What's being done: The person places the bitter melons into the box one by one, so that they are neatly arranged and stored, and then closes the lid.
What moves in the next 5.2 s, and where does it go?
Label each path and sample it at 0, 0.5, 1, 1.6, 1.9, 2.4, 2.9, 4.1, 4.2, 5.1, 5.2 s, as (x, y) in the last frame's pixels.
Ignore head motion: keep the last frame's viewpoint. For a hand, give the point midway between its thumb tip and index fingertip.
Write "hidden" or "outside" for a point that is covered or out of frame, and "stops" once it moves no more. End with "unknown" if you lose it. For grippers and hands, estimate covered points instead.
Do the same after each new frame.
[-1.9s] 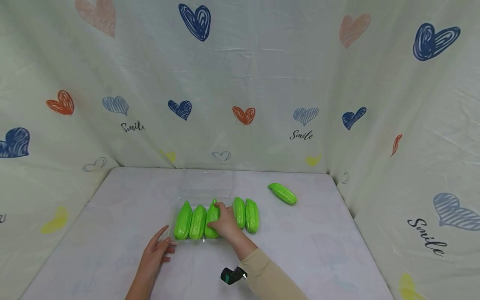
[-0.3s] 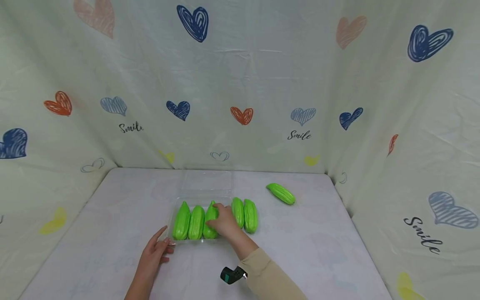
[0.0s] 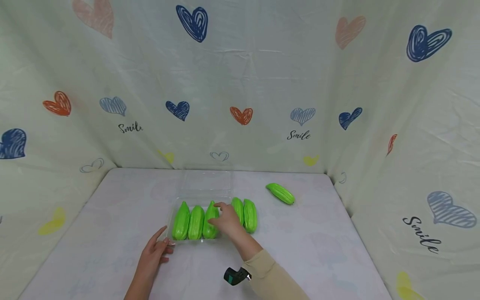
green bitter melon: (251, 216) (251, 216) (251, 216) (251, 216) (251, 216) (250, 216) (251, 216) (249, 208) (248, 208) (234, 210) (233, 210)
right hand: (208, 215) (217, 212) (231, 208) (242, 208) (245, 210) (246, 213) (246, 213) (247, 204) (246, 204) (229, 205) (228, 205)

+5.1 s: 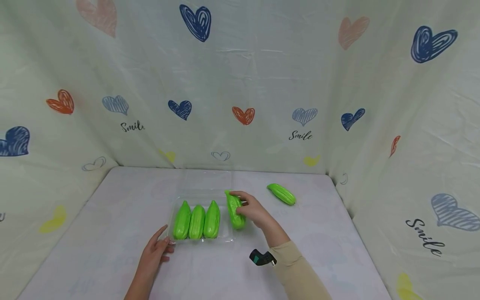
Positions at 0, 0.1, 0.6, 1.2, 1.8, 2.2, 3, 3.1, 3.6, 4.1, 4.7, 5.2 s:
green bitter melon: (235, 210) (235, 210) (231, 210) (226, 214) (225, 216) stops
right hand: (230, 205) (229, 205) (225, 202) (220, 209) (218, 211) (219, 213) (221, 214) (221, 214) (223, 213) (222, 214) (222, 215) (227, 210)

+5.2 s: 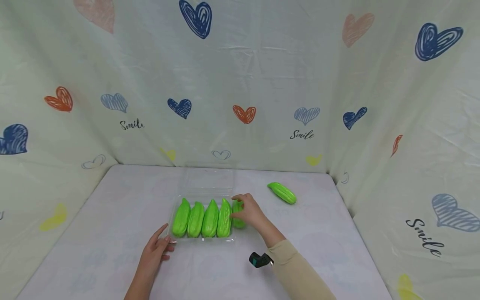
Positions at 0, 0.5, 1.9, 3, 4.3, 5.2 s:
green bitter melon: (238, 212) (238, 212) (239, 212) (244, 216) (230, 212) (212, 215)
right hand: (228, 209) (235, 207) (234, 211) (241, 212) (226, 208) (207, 211)

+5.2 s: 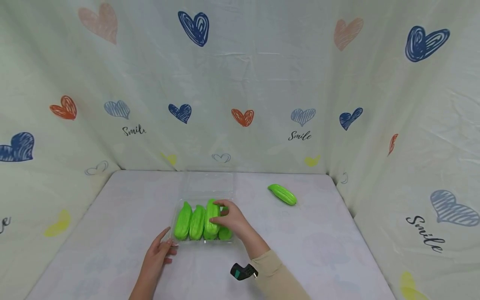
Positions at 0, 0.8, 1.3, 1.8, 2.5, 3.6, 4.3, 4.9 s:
green bitter melon: (213, 217) (200, 216) (195, 217) (192, 219) stops
right hand: (208, 213) (196, 214) (189, 214) (186, 216) (185, 217) (196, 211) (217, 203) (237, 200)

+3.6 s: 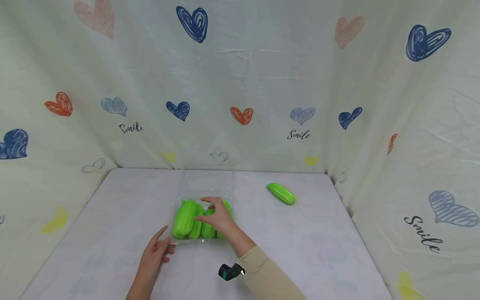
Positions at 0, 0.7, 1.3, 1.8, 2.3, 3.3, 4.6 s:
right hand: (194, 210) (215, 202) (235, 199) (250, 198) (265, 194) (277, 192) (284, 190)

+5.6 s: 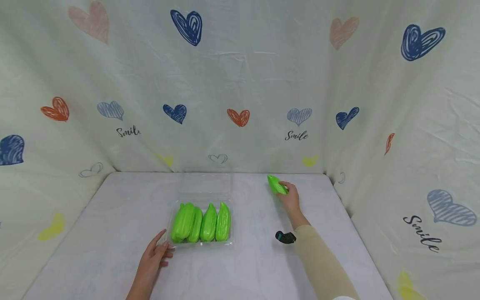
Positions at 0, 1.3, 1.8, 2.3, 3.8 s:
green bitter melon: (277, 185) (249, 191) (236, 195) (224, 201) (216, 216)
right hand: (277, 189) (249, 191) (235, 194) (224, 198) (212, 212)

